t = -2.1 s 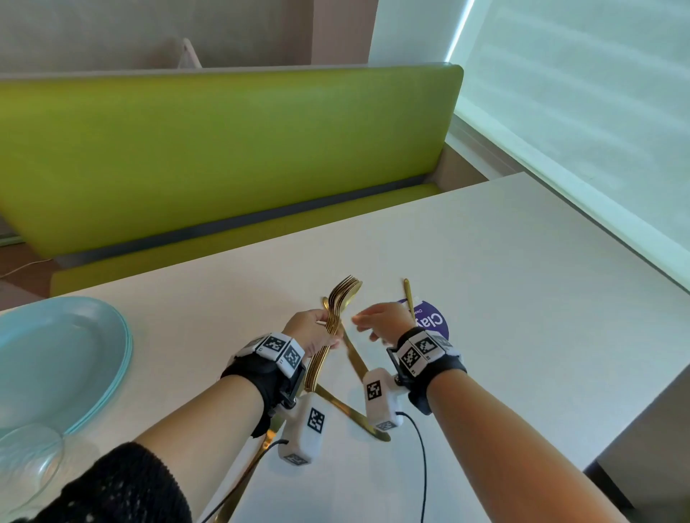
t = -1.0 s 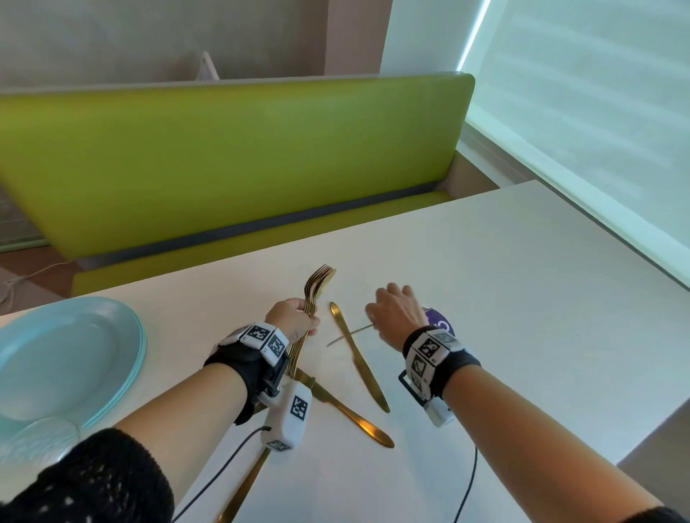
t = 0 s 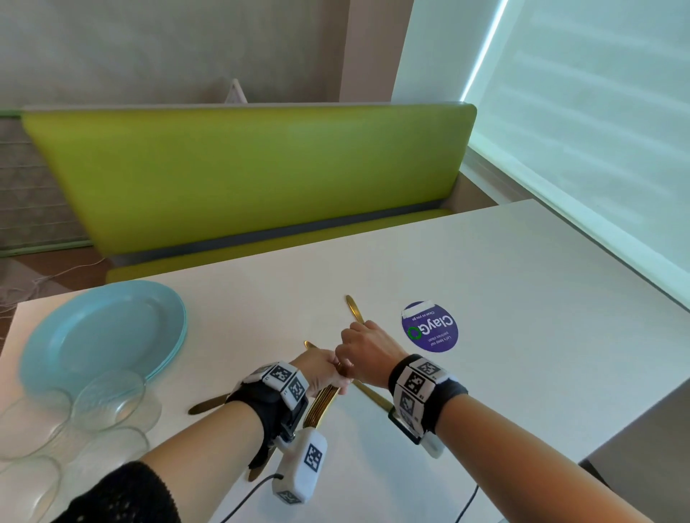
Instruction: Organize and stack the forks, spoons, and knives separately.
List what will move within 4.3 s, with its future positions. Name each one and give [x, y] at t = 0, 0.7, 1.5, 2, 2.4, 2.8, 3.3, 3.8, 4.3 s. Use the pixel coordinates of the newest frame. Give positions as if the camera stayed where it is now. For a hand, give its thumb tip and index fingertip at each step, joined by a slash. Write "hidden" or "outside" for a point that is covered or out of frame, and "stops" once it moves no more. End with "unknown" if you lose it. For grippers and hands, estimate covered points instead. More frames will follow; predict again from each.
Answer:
bunch of gold forks: [333, 383] outside outside outside outside hidden hidden hidden hidden
gold knife: [229, 398] [229, 398] [229, 398] [229, 398] [229, 398] [229, 398] [229, 398] [263, 387] [246, 365]
left hand: [347, 385]/[350, 381] outside outside outside outside [201, 503]/[213, 485] [239, 386]/[240, 381] [242, 376]/[246, 377] [243, 372]/[243, 374]
right hand: [358, 400]/[360, 385] outside/[292, 522] outside outside outside [290, 511]/[305, 503] [363, 383]/[367, 382] [353, 388]/[360, 388] [297, 415]/[320, 421]

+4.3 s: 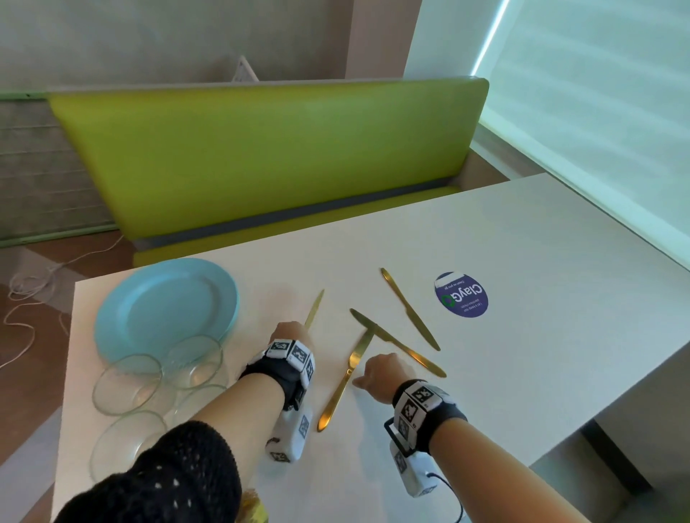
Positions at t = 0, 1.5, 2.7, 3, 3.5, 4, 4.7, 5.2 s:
gold knife: [303, 332] [324, 319] [343, 317] [337, 314] [336, 317] [339, 311] [337, 307] [322, 298]
gold knife: [348, 375] [358, 334] [347, 317] [341, 314] [338, 317] [342, 311] [339, 304] [326, 295]
gold knife: [398, 343] [398, 343] [398, 343] [398, 343] [402, 341] [359, 308] [337, 305] [329, 295]
gold knife: [410, 308] [410, 308] [410, 308] [410, 308] [410, 308] [410, 308] [410, 308] [402, 296]
left hand: [301, 338]/[298, 341] [327, 318]/[332, 322] [343, 316]/[354, 317] [337, 308]/[349, 314] [335, 311]/[347, 317] [342, 310]/[350, 311] [346, 302]/[346, 313] [331, 292]/[336, 295]
right hand: [354, 374]/[372, 380] [357, 337]/[358, 351] [347, 320]/[352, 333] [406, 327]/[406, 332] [412, 347]/[417, 343] [361, 315]/[362, 326] [347, 312]/[347, 323] [390, 300]/[404, 298]

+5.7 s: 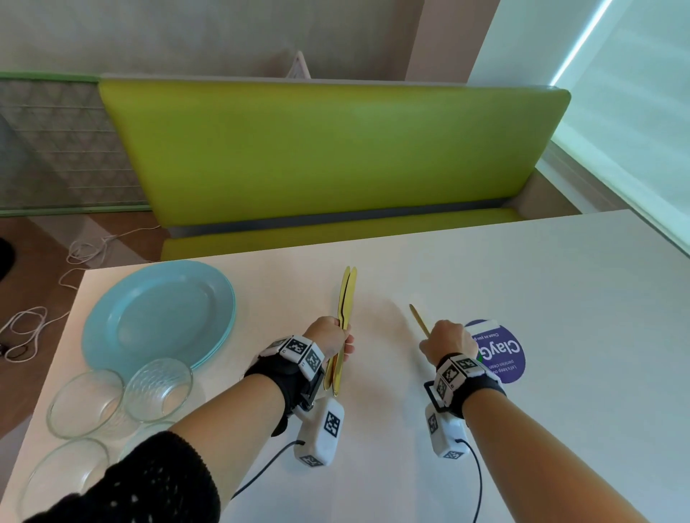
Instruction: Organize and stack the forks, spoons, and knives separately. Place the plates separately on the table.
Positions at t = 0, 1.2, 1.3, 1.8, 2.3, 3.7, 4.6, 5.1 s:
gold knife: [339, 328] outside outside outside outside outside stops
gold knife: [342, 329] outside outside outside outside outside stops
gold knife: [345, 330] outside outside outside outside outside stops
gold knife: [433, 341] outside outside outside outside outside stops
light blue plate: [160, 318] [160, 318] [160, 318] [160, 318] [160, 318] [160, 318] [170, 318] [182, 248]
left hand: [346, 330]/[352, 333] outside outside outside outside [93, 412]/[123, 402] [109, 328]/[111, 311] [113, 237]/[111, 223]
right hand: [432, 345]/[436, 344] outside outside outside outside [217, 425]/[234, 417] [214, 330]/[242, 306] [236, 278]/[264, 248]

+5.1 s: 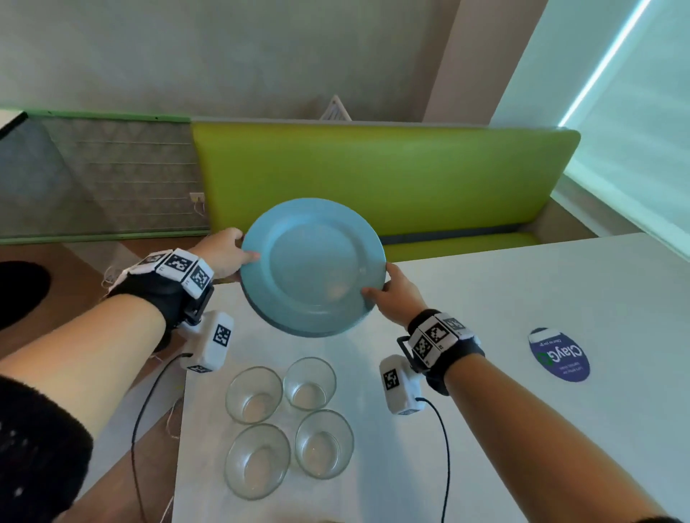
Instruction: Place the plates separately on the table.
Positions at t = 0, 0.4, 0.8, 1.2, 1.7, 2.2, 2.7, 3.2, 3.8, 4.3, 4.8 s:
light blue plate: [313, 264] [423, 306] [571, 399] [612, 417] [552, 479] [514, 486] [509, 478] [522, 488] [514, 494] stops
light blue plate: hidden [412, 312] [530, 394] [469, 359] [404, 327] [405, 349] [407, 358] [412, 361] [489, 386] [576, 364] [628, 361]
left hand: [260, 255]/[249, 244] [351, 283]/[338, 288] [468, 331]/[461, 354] [434, 325]/[419, 332] [360, 311]/[340, 309] [355, 333]/[337, 332] [358, 340]/[342, 340] [365, 340]/[350, 340] [452, 345]/[438, 349] [536, 308]/[504, 321] [536, 312]/[517, 321]
right hand: [364, 288]/[378, 265] [507, 353]/[517, 329] outside outside/[687, 473] outside outside outside outside [599, 442]/[581, 460] [668, 414]/[681, 427] outside

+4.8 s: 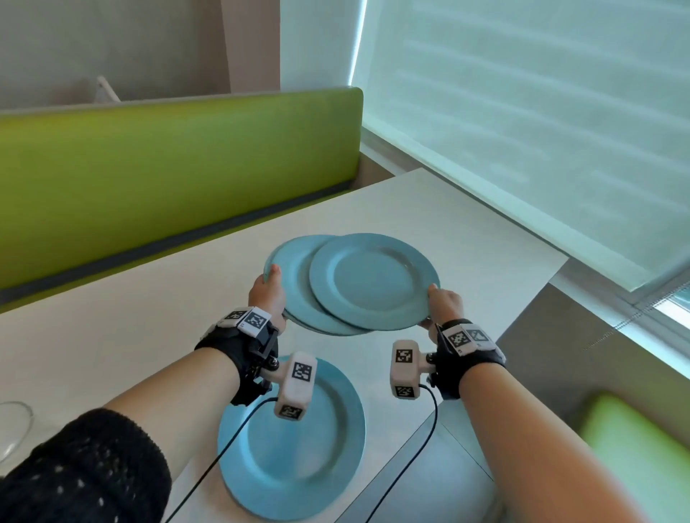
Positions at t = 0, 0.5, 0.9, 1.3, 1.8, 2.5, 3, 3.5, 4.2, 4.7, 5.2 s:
light blue plate: [374, 280] [421, 321] [419, 327] [418, 327] [423, 324] stops
light blue plate: [321, 284] [287, 263] [291, 268] [298, 272] [295, 273] [305, 290] [264, 281] [239, 304] [209, 295] stops
light blue plate: hidden [284, 267] [288, 272] [295, 276] [292, 276] [298, 292] [149, 265] [93, 261] [63, 262] [77, 269] [218, 264]
left hand: [270, 264]/[273, 277] [232, 252]/[229, 264] [238, 256]/[234, 268] [246, 257]/[246, 268] [243, 257]/[243, 268] [240, 260]/[248, 279] [49, 256]/[83, 273] outside/[6, 284] outside outside [146, 246]/[170, 262]
right hand: [428, 287]/[417, 295] [458, 344]/[454, 345] [452, 341]/[449, 354] [449, 338]/[453, 352] [453, 328]/[470, 349] [356, 285]/[352, 292] [312, 294]/[308, 285] [275, 309]/[272, 305] [226, 309]/[241, 308] [226, 313]/[239, 310] [277, 276]/[271, 273]

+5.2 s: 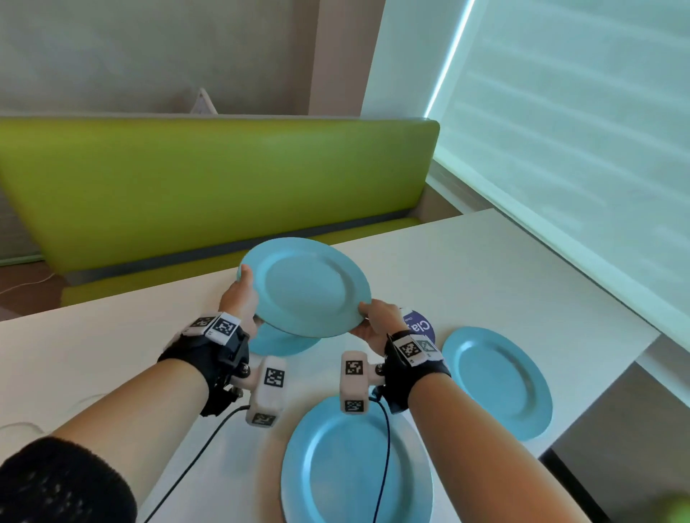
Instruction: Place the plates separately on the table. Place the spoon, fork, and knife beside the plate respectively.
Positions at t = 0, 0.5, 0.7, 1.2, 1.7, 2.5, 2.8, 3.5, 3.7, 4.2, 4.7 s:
light blue plate: [304, 287] [411, 277] [418, 280] [407, 276] [402, 273] stops
left hand: [246, 261]/[259, 278] [313, 265]/[307, 271] [316, 268]/[310, 273] [317, 268]/[313, 271] [315, 274]/[314, 276] [320, 357]/[323, 360] [265, 499]/[259, 518] outside outside outside outside
right hand: [360, 308]/[352, 303] [438, 300]/[432, 296] [445, 301]/[439, 300] [422, 299]/[423, 305] [413, 298]/[414, 300] [424, 362]/[425, 367] [381, 482]/[381, 498] outside outside outside outside

